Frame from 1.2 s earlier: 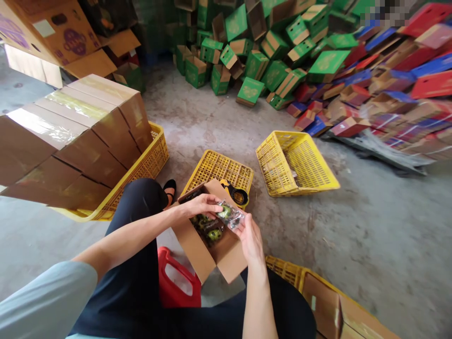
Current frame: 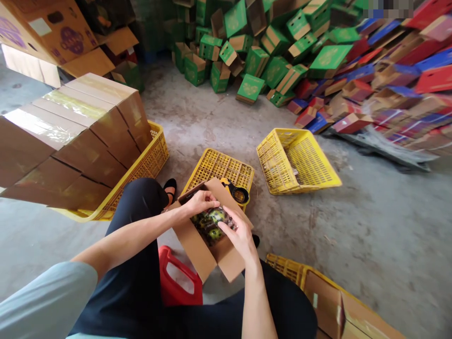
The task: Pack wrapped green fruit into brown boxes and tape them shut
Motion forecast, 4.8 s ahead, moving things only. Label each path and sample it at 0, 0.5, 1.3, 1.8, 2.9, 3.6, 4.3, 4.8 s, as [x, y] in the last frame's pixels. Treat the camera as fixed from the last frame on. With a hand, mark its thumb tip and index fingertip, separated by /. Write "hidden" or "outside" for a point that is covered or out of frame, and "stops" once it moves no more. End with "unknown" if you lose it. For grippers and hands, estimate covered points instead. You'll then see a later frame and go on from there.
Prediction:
plastic-wrapped green fruit: [220, 217] [233, 226] [223, 233] [225, 232] hidden hidden hidden hidden
left hand: [223, 203]/[215, 205] [216, 240]/[219, 236] [201, 218]/[216, 208] [203, 216]/[205, 205] [205, 206]/[203, 196] [202, 215]/[210, 212] [204, 214]/[207, 213] [200, 210]/[205, 205]
right hand: [222, 222]/[225, 205] [234, 230]/[231, 220] [222, 239]/[220, 238] [205, 222]/[211, 212] [216, 231]/[211, 224] [213, 217]/[219, 210] [219, 218]/[221, 210] [219, 218]/[215, 216]

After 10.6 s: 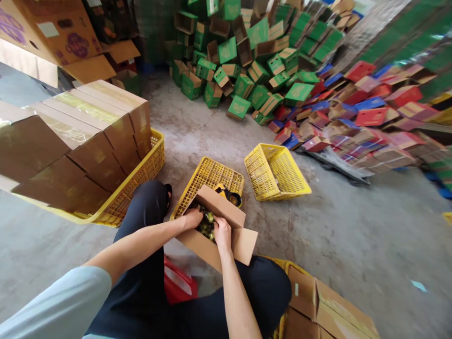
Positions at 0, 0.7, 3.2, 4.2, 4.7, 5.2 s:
left hand: [200, 221]/[202, 218] [200, 218]/[205, 213] [183, 209]/[188, 200] [190, 211]/[194, 208] [191, 210]/[193, 213] [190, 211]/[193, 213]
right hand: [218, 223]/[214, 217] [213, 229]/[215, 220] [245, 242]/[244, 240] unknown

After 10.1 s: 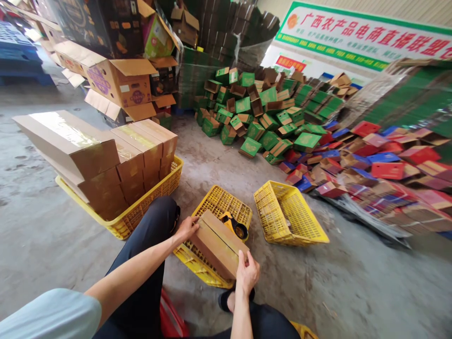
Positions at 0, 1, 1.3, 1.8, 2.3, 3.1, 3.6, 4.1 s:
left hand: [199, 226]/[201, 217] [199, 228]/[205, 221] [198, 228]/[205, 221] [202, 222]/[202, 222] [202, 219]/[204, 218] [203, 223]/[199, 227] stops
right hand: [242, 251]/[246, 250] [245, 252]/[246, 254] [249, 255]/[247, 256] [242, 252]/[245, 255] [241, 250]/[245, 253] [239, 257]/[243, 260] [241, 243]/[244, 242] [227, 223]/[232, 225]

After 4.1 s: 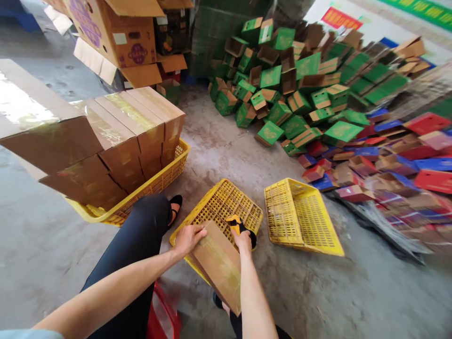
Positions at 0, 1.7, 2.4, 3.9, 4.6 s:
brown cardboard box: [219, 264] [203, 273] [203, 273] [205, 268] [209, 267]
yellow tape dispenser: [242, 230] [225, 251] [221, 247] [216, 251] [216, 251]
left hand: [205, 230]/[204, 234] [213, 225]/[208, 233] [204, 223]/[202, 227] [188, 214]/[190, 216] [191, 221]/[193, 223]
right hand: [233, 228]/[238, 231] [226, 246]/[225, 255] [219, 241]/[222, 254] [213, 244]/[220, 260] [213, 245]/[219, 259]

